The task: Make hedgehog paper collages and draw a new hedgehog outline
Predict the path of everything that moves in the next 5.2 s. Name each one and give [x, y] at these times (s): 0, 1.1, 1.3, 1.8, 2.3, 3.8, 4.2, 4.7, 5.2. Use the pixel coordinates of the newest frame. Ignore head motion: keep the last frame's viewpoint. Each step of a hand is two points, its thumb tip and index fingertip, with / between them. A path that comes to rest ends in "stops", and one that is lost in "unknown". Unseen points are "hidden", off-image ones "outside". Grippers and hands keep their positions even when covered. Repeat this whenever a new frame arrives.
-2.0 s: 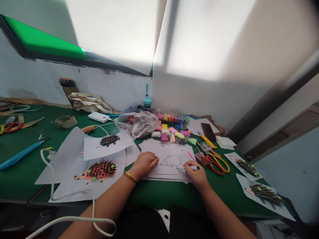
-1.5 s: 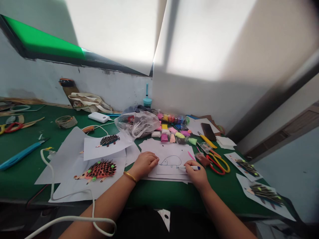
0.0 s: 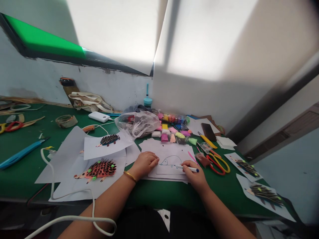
white marker with blue end: [188, 169] [183, 169] [183, 169] [183, 168] [184, 169] [182, 167] [179, 169] [179, 169] [195, 156]
left hand: [160, 160]/[160, 163] [160, 160]/[160, 163] [160, 160]/[160, 163] [159, 160]/[160, 164] [159, 160]/[160, 163] [167, 169]/[163, 166] [167, 171]/[165, 168] [170, 172]/[165, 171] [163, 168]/[161, 150]
right hand: [184, 166]/[182, 167] [180, 167]/[178, 169] [180, 167]/[178, 169] [180, 167]/[179, 168] [180, 167]/[179, 169] [183, 163]/[180, 165] [179, 166]/[177, 168] [181, 165]/[176, 167] [192, 156]/[190, 150]

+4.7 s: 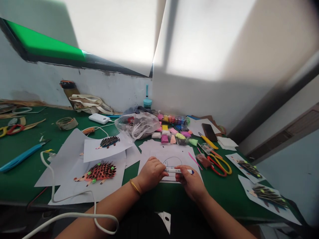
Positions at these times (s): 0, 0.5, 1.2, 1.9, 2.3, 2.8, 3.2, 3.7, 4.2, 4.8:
white marker with blue end: [179, 171] [196, 157] [179, 165] [180, 162] [180, 161] [183, 158] [178, 161] stops
left hand: [170, 174]/[165, 173] [164, 169]/[161, 152] [168, 168]/[164, 167] [168, 167]/[165, 169] [167, 166]/[163, 168] [161, 157]/[160, 160] [161, 159]/[157, 165] stops
right hand: [181, 167]/[177, 169] [193, 158]/[191, 151] [176, 162]/[174, 163] [177, 158]/[176, 163] [176, 158]/[176, 162] [180, 156]/[179, 154] [176, 160]/[173, 159] [175, 160]/[172, 160] [177, 161]/[174, 161] [177, 162]/[174, 162]

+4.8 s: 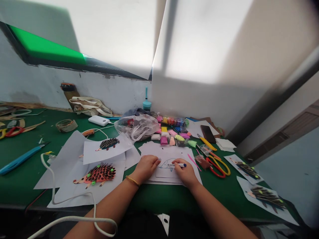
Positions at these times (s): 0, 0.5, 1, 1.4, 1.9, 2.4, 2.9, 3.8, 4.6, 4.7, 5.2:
white marker with blue end: [177, 165] [178, 166] [183, 162] [178, 162] [181, 163] [182, 164] [181, 166] [185, 164] [180, 164] stops

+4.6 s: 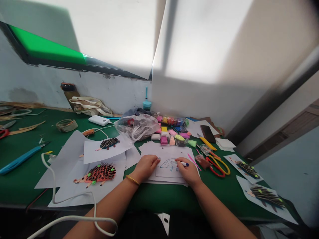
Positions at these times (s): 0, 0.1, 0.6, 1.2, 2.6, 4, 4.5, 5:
white marker with blue end: [180, 163] [181, 163] [181, 163] [183, 161] [184, 166] [187, 164] stops

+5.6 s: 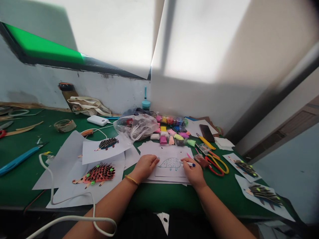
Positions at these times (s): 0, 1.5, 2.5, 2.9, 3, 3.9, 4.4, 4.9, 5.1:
white marker with blue end: [187, 163] [189, 163] [190, 165] [191, 165] stops
right hand: [185, 161]/[181, 161] [187, 161]/[183, 161] [188, 163]/[184, 164] stops

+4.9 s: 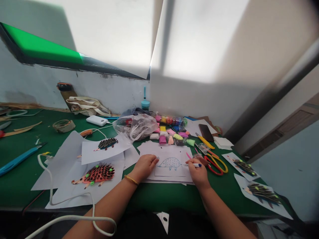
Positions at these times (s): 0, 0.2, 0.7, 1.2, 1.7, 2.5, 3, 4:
white marker with blue end: [192, 165] [192, 165] [191, 165] [191, 165] [193, 165] [182, 166] [178, 170] [174, 163]
left hand: [159, 159]/[155, 165] [159, 159]/[156, 165] [159, 159]/[155, 165] [159, 159]/[155, 165] [159, 159]/[155, 165] [164, 168]/[161, 167] [166, 171]/[161, 171] [160, 161]/[160, 166]
right hand: [190, 162]/[186, 164] [189, 163]/[186, 164] [188, 163]/[185, 164] [189, 162]/[185, 164] [190, 162]/[187, 164] [184, 163]/[181, 164] [180, 167]/[177, 168] [174, 161]/[171, 162]

